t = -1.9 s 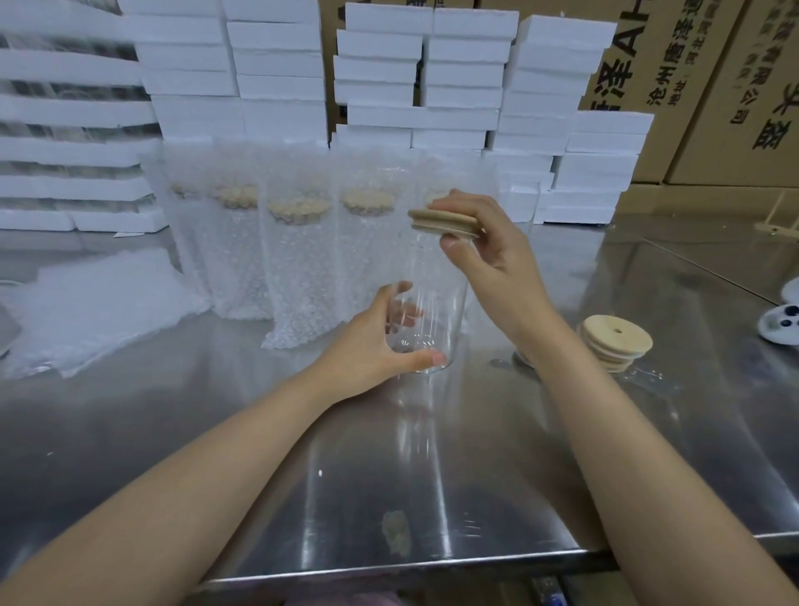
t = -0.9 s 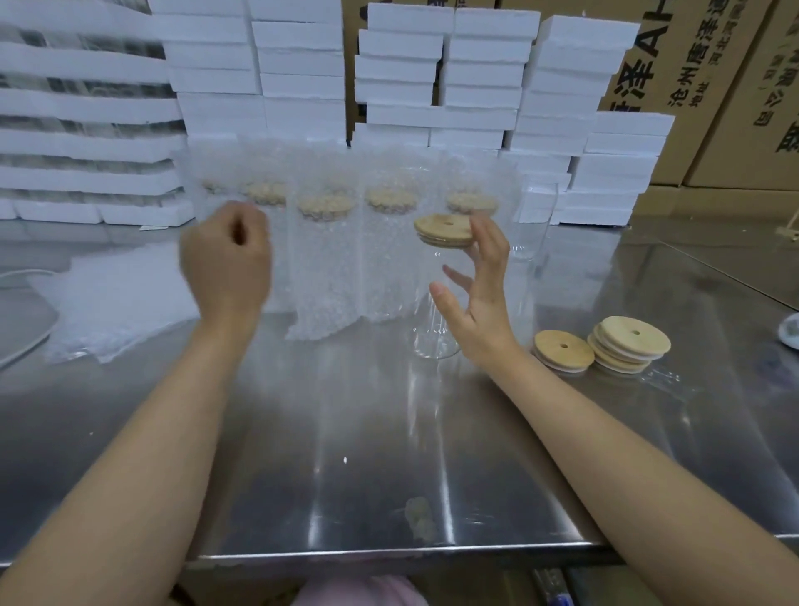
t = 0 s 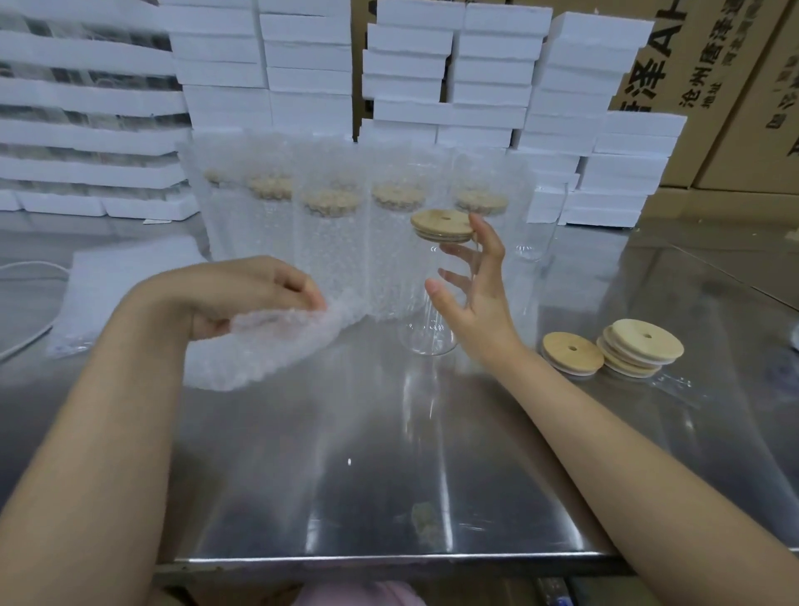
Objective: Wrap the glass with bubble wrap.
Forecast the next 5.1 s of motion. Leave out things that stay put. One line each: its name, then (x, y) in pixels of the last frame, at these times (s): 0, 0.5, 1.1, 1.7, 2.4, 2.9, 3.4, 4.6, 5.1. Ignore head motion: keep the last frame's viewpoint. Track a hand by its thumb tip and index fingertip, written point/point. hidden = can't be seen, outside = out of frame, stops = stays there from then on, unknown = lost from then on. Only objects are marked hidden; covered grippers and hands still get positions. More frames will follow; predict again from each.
clear drinking glass: (437, 292) (461, 292) (489, 275) (490, 275) (492, 274) (494, 271) (480, 267) (420, 298) (412, 311)
round wooden lid: (443, 224) (465, 224) (507, 200) (506, 200) (520, 197) (530, 199) (533, 208) (460, 254) (435, 242)
bubble wrap bag: (265, 342) (369, 408) (417, 410) (355, 406) (327, 395) (356, 400) (364, 358) (406, 313) (419, 302)
left hand: (322, 316)/(321, 320) (436, 341)/(392, 354) (418, 336)/(371, 347) (452, 327)/(417, 336) (461, 348)/(422, 366) (428, 338)/(414, 330) (416, 273)/(408, 270) (452, 327)/(398, 227) (465, 300)/(406, 220)
right hand: (428, 277)/(466, 218) (442, 282)/(486, 221) (476, 257)/(530, 203) (475, 257)/(529, 199) (485, 249)/(540, 200) (494, 242)/(552, 204) (494, 241)/(552, 216) (428, 275)/(458, 231) (477, 237)/(478, 232)

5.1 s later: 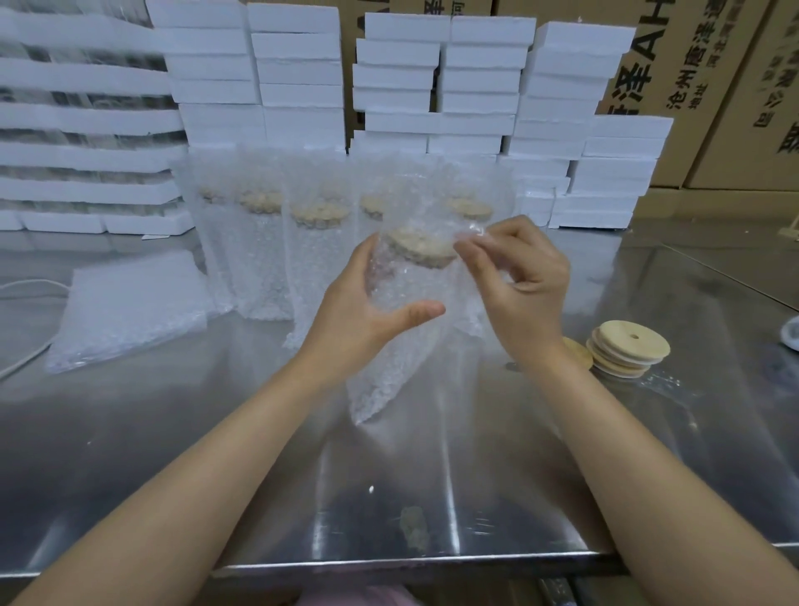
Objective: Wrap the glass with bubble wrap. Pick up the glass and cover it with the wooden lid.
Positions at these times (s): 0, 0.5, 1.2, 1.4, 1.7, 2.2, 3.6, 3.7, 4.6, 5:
clear drinking glass: (399, 315) (398, 301) (410, 308) (406, 306) (407, 307) (401, 284) (389, 278) stops
round wooden lid: (421, 246) (400, 221) (411, 239) (408, 237) (409, 237) (401, 222) (390, 217) stops
bubble wrap bag: (402, 306) (394, 291) (410, 283) (407, 282) (408, 281) (400, 267) (388, 257) stops
clear drinking glass: (527, 224) (527, 224) (527, 224) (527, 224) (527, 224) (527, 224) (527, 224) (527, 224) (529, 222) (583, 162)
left hand: (449, 302)/(392, 226) (369, 247)/(414, 254) (362, 248)/(362, 252) (354, 246)/(356, 254) (347, 245)/(355, 260) (324, 252)/(346, 252) (401, 305)/(421, 250) (452, 331)/(483, 286) (448, 320)/(467, 294) (461, 311)/(474, 280)
right hand: (459, 240)/(461, 236) (403, 288)/(403, 253) (458, 251)/(459, 247) (455, 252)/(454, 261) (479, 234)/(474, 274) (413, 316)/(391, 324) (442, 270)/(456, 302) (483, 252)/(487, 297) (529, 216)/(543, 200) (591, 136)/(675, 103)

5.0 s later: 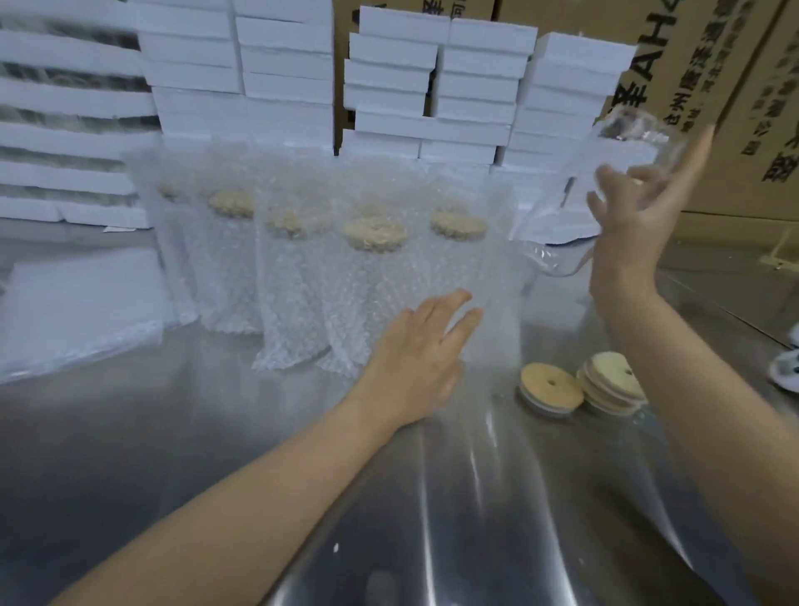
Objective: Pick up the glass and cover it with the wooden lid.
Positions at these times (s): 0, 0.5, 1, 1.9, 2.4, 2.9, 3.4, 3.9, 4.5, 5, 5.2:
clear drinking glass: (593, 194) (467, 365) (458, 353) (495, 330) (478, 320) (452, 359) (521, 308) (527, 303) (493, 334) (457, 356) (456, 351)
left hand: (449, 351)/(464, 315) (444, 341)/(447, 353) (454, 354)/(443, 340) (457, 340)/(449, 338) (414, 321)/(439, 350) (423, 324)/(457, 346) (458, 330)/(451, 307) (486, 394)/(476, 306) (483, 386)/(436, 314) (476, 399)/(422, 323) (475, 393)/(422, 314)
right hand: (605, 166)/(695, 136) (471, 306)/(480, 256) (468, 302)/(482, 251) (518, 287)/(495, 276) (464, 316)/(478, 267) (412, 380)/(477, 292) (518, 282)/(575, 249) (556, 284)/(473, 288) (454, 318)/(546, 239) (517, 287)/(493, 307) (518, 377)/(502, 352)

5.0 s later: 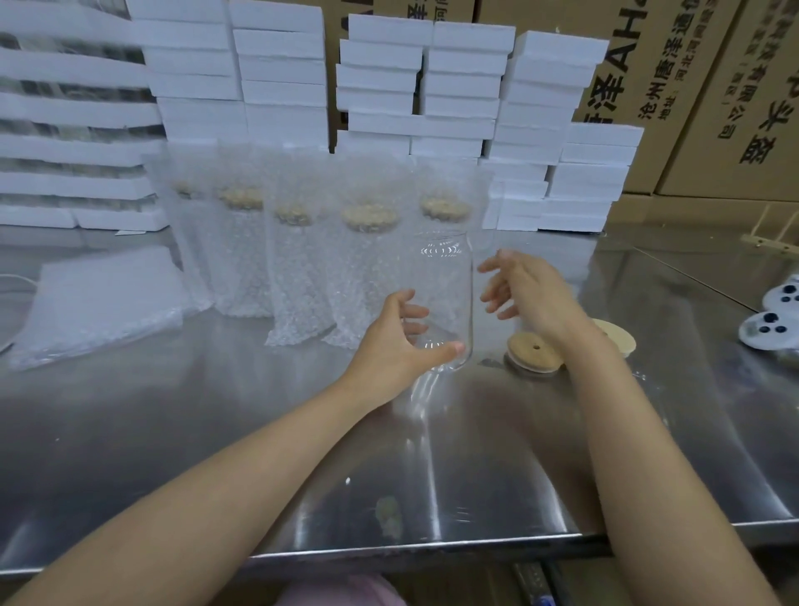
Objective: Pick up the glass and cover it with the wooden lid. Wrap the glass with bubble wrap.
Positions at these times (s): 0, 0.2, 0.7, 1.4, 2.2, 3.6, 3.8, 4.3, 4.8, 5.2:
round wooden lid: (534, 352) (534, 352) (515, 355) (506, 272) (510, 225) (417, 242) (422, 242) (424, 242) (426, 244) (435, 246)
bubble wrap bag: (102, 301) (102, 301) (102, 301) (102, 301) (102, 301) (124, 283) (148, 288) (155, 339) (264, 409) (270, 405)
left hand: (462, 345)/(415, 288) (461, 340)/(415, 280) (455, 352)/(423, 284) (448, 350)/(419, 281) (452, 354)/(422, 284) (101, 288)/(102, 293) (122, 244)/(119, 258) (226, 305)/(195, 316) (338, 345)/(334, 367) (450, 379)/(383, 380)
right hand: (494, 251)/(475, 269) (500, 331)/(487, 312) (493, 344)/(468, 328) (505, 257)/(482, 256) (498, 228)/(509, 198) (440, 272)/(467, 224) (445, 272)/(477, 222) (436, 275)/(469, 220) (429, 274)/(458, 226) (424, 277)/(459, 229)

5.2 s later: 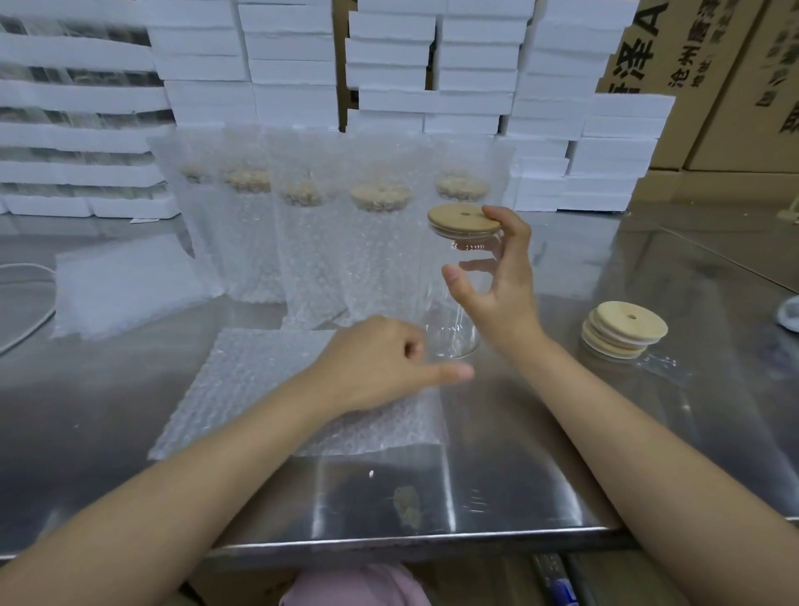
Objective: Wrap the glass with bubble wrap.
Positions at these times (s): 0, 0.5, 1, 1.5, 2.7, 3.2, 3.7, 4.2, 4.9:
clear drinking glass: (457, 292) (493, 269) (503, 264) (473, 288) (480, 256) (422, 302) (426, 298) (413, 299) (434, 301)
round wooden lid: (464, 221) (540, 196) (565, 202) (515, 217) (562, 200) (446, 251) (441, 255) (426, 219) (448, 228)
bubble wrap bag: (287, 394) (293, 397) (343, 396) (350, 404) (428, 319) (400, 333) (412, 317) (424, 289) (433, 271)
left hand: (472, 367)/(402, 368) (451, 367)/(400, 374) (418, 338)/(424, 347) (413, 354)/(413, 346) (488, 273)/(430, 182) (482, 296)/(424, 201) (468, 309)/(414, 208) (435, 253)/(431, 247) (390, 238)/(409, 242)
right hand: (444, 260)/(480, 209) (517, 222)/(556, 201) (552, 210)/(575, 205) (507, 228)/(528, 224) (561, 198)/(560, 209) (460, 247)/(477, 262) (461, 247)/(460, 277) (509, 205)/(515, 182) (477, 234)/(486, 252)

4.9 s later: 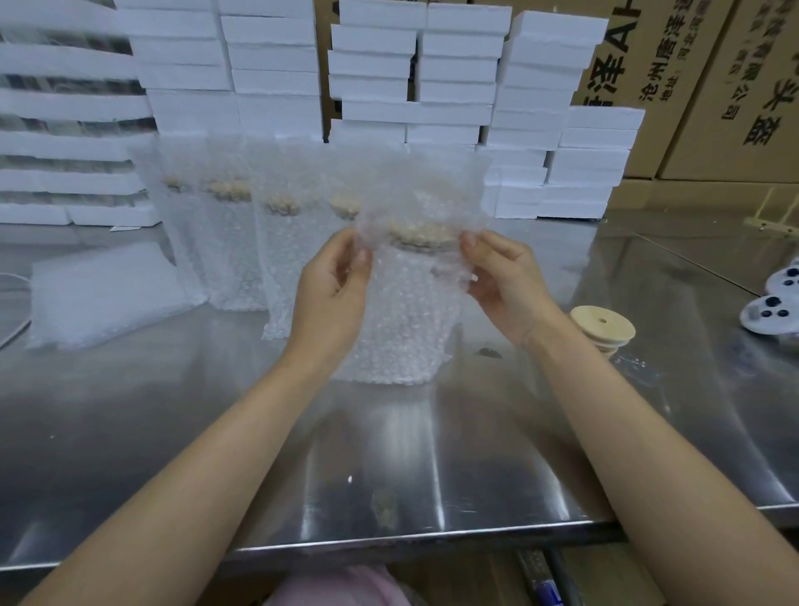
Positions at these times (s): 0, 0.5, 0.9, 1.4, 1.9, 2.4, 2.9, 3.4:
clear drinking glass: (409, 306) (383, 305) (363, 284) (390, 305) (415, 308) (549, 246) (521, 258) (489, 244)
round wooden lid: (422, 235) (377, 232) (347, 206) (392, 240) (430, 238) (574, 185) (534, 205) (495, 197)
bubble wrap bag: (406, 277) (397, 277) (373, 267) (405, 275) (414, 277) (560, 215) (527, 229) (495, 220)
left hand: (366, 245)/(384, 249) (419, 279)/(368, 223) (393, 247)/(346, 207) (432, 292)/(382, 225) (407, 261)/(391, 244) (437, 337)/(444, 312) (450, 314)/(448, 272) (448, 311)/(436, 254)
right hand: (449, 241)/(459, 258) (460, 224)/(429, 252) (414, 303)/(417, 337) (450, 266)/(447, 278) (410, 302)/(419, 243) (532, 208)/(591, 202) (492, 232)/(556, 218) (471, 222)/(508, 205)

